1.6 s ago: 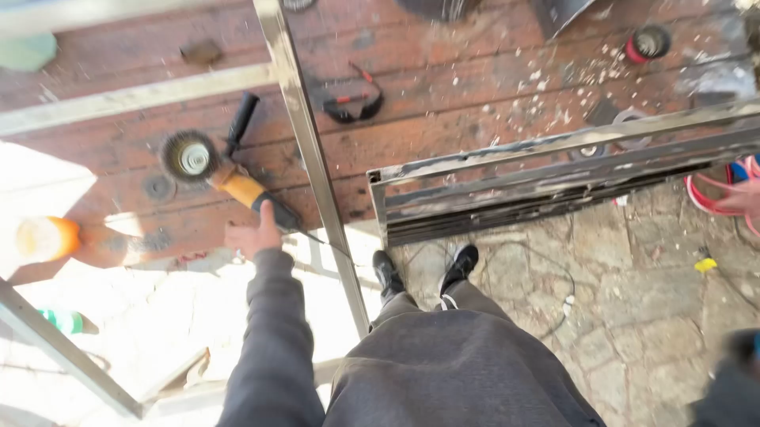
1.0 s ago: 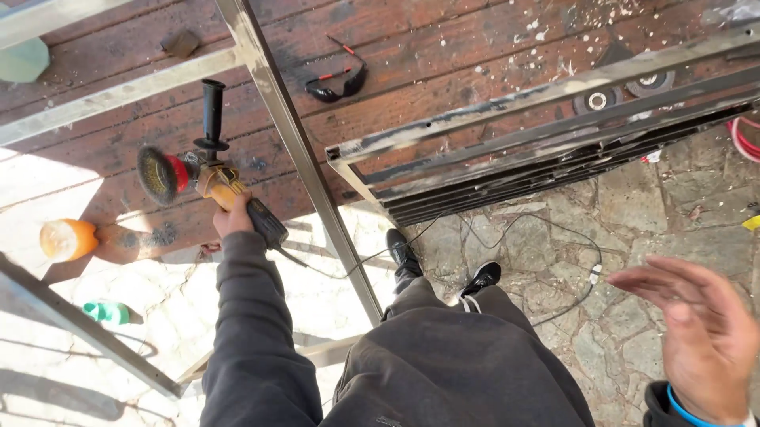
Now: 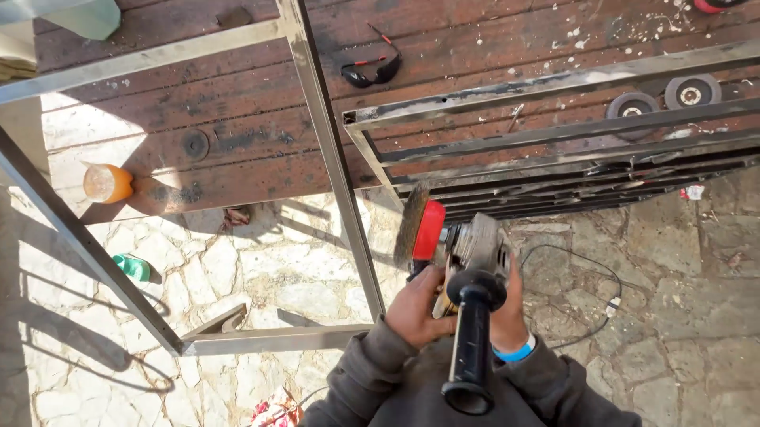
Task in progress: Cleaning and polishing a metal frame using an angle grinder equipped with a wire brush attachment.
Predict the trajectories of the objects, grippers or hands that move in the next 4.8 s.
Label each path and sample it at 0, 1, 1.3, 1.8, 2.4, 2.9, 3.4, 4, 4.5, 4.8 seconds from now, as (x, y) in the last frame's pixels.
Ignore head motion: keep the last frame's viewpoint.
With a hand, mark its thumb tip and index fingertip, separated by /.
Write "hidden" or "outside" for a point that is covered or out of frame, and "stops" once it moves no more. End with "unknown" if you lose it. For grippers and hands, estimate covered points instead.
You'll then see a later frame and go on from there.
angle grinder with red wire cup brush: (473, 255) (640, 143) (616, 154) (637, 154) (666, 180) (724, 180) (688, 173) (756, 158) (737, 138) (744, 139)
left hand: (463, 324)/(453, 271) (559, 222)/(540, 201) (552, 237)/(530, 218) (544, 228)/(530, 203) (603, 260)/(588, 222) (643, 271)/(606, 242) (625, 277)/(596, 250) (649, 233)/(647, 201) (670, 243)/(660, 217) (678, 244)/(658, 216)
right hand: (466, 284)/(480, 251) (615, 154)/(692, 110) (602, 160)/(658, 128) (571, 188)/(637, 155) (601, 211)/(674, 172) (654, 216)/(719, 166) (628, 213)/(692, 159) (641, 201)/(717, 169) (664, 190)/(739, 137) (676, 183)/(746, 130)

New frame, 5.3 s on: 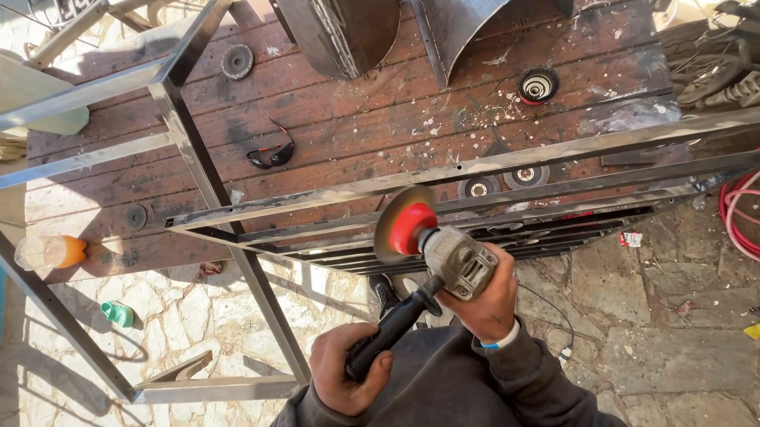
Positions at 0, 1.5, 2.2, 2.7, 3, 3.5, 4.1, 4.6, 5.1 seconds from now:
angle grinder with red wire cup brush: (456, 261) (465, 258) (494, 254) (426, 228) (401, 233) (507, 252) (526, 249) (514, 252) (514, 256)
left hand: (382, 347)/(366, 324) (389, 317)/(390, 307) (362, 270)/(374, 274) unknown
right hand: (429, 285)/(477, 243) (437, 284)/(489, 245) (457, 268)/(518, 245) (413, 264)/(454, 230) (404, 250)/(414, 229) (469, 269)/(528, 251) (484, 267)/(545, 248) (484, 287)/(530, 244) (484, 282)/(532, 248)

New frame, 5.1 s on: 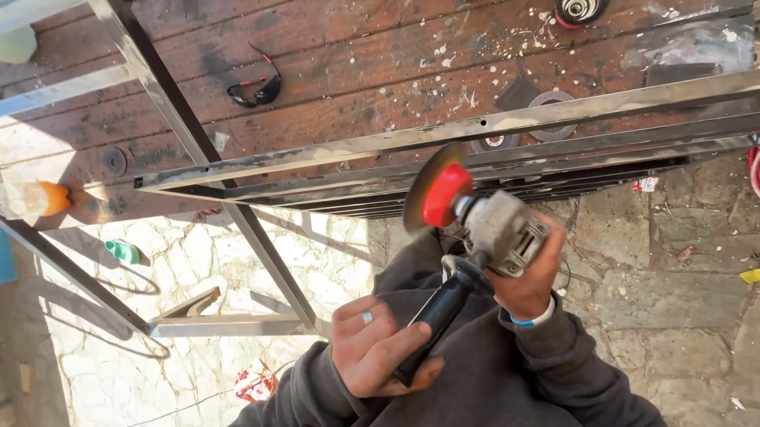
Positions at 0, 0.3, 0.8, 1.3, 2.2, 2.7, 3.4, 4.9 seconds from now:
angle grinder with red wire cup brush: (502, 231) (512, 241) (471, 261) (468, 276) (481, 215) (484, 214) (474, 219) (468, 212)
left hand: (438, 347)/(419, 323) (439, 361)/(419, 333) (426, 394)/(404, 377) (432, 397)/(409, 368) (403, 317)/(382, 284) (385, 296)/(372, 258) (374, 327)/(363, 278) (364, 280)/(364, 241)
right hand: (469, 253)/(526, 213) (484, 257)/(544, 226) (481, 265)/(513, 243) (486, 304)/(515, 275) (464, 240)/(522, 206) (459, 239)/(524, 212) (444, 240)/(514, 211) (435, 236)/(508, 206)

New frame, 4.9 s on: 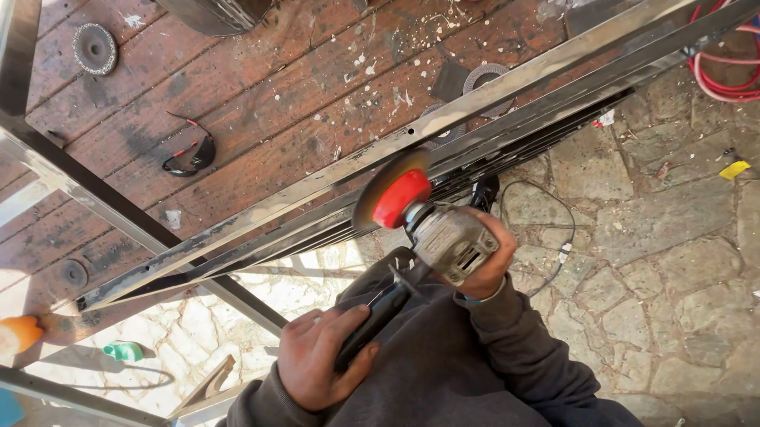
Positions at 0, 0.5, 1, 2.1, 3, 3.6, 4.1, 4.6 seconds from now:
angle grinder with red wire cup brush: (449, 241) (466, 232) (459, 241) (459, 241) (466, 231) (487, 224) (471, 239) (515, 224)
left hand: (371, 348)/(358, 312) (383, 342)/(384, 294) (385, 347)/(381, 304) (381, 358)/(367, 331) (404, 356)/(389, 330) (412, 346)/(396, 320) (421, 376)/(397, 343) (454, 365)/(427, 320)
right hand: (424, 268)/(485, 219) (433, 258)/(498, 209) (430, 265)/(491, 219) (428, 267)/(492, 220) (431, 261)/(491, 212) (451, 254)/(512, 207) (442, 270)/(496, 218) (470, 246)/(531, 214)

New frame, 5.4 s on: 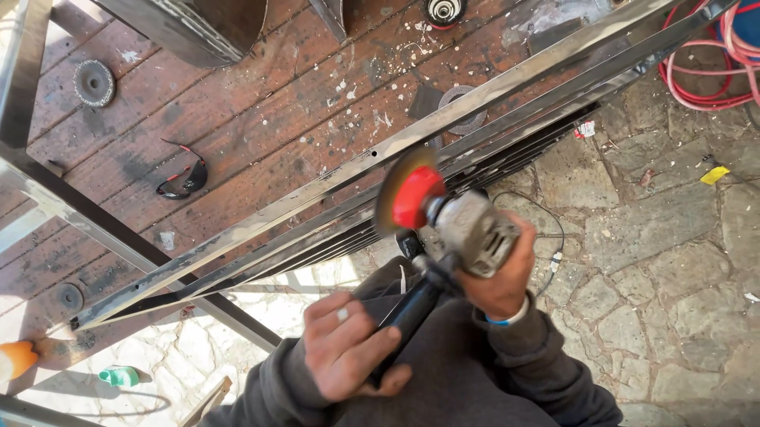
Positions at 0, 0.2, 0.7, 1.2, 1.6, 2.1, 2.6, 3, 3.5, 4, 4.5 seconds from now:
angle grinder with red wire cup brush: (471, 231) (549, 190) (488, 241) (419, 276) (478, 250) (560, 225) (452, 256) (433, 263) (551, 229) (592, 212) (461, 235)
left hand: (406, 361)/(383, 331) (487, 298)/(473, 262) (411, 326)/(406, 295) (353, 394)/(336, 377) (404, 366)/(398, 341) (500, 334)/(494, 310) (416, 374)/(399, 365) (375, 382)/(364, 371) (483, 360)/(478, 338) (497, 324)/(498, 291) (401, 316)/(398, 263)
right hand: (449, 250)/(497, 218) (514, 207)/(565, 183) (460, 255)/(517, 233) (398, 302)/(453, 253) (446, 279)/(510, 227) (506, 259)/(589, 210) (433, 293)/(480, 227) (413, 292)/(460, 237) (500, 264)/(574, 206) (543, 238)/(634, 186) (450, 239)/(502, 210)

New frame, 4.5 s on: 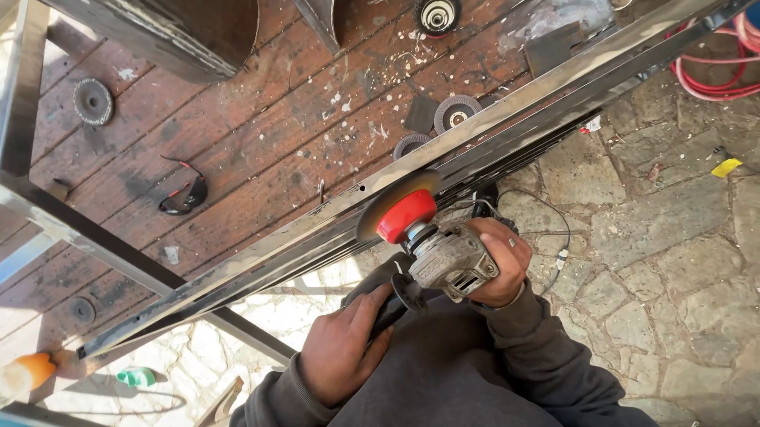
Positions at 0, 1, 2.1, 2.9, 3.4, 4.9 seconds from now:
angle grinder with red wire cup brush: (448, 256) (435, 261) (436, 262) (445, 254) (443, 254) (479, 239)
left hand: (391, 335)/(388, 284) (371, 343)/(372, 291) (372, 353)/(371, 302) (390, 342)/(394, 293) (393, 337)/(395, 293) (405, 319)/(413, 280)
right hand: (438, 260)/(485, 235) (411, 278)/(468, 243) (410, 283)/(469, 244) (428, 283)/(484, 229) (419, 279)/(468, 226) (442, 265)/(507, 223)

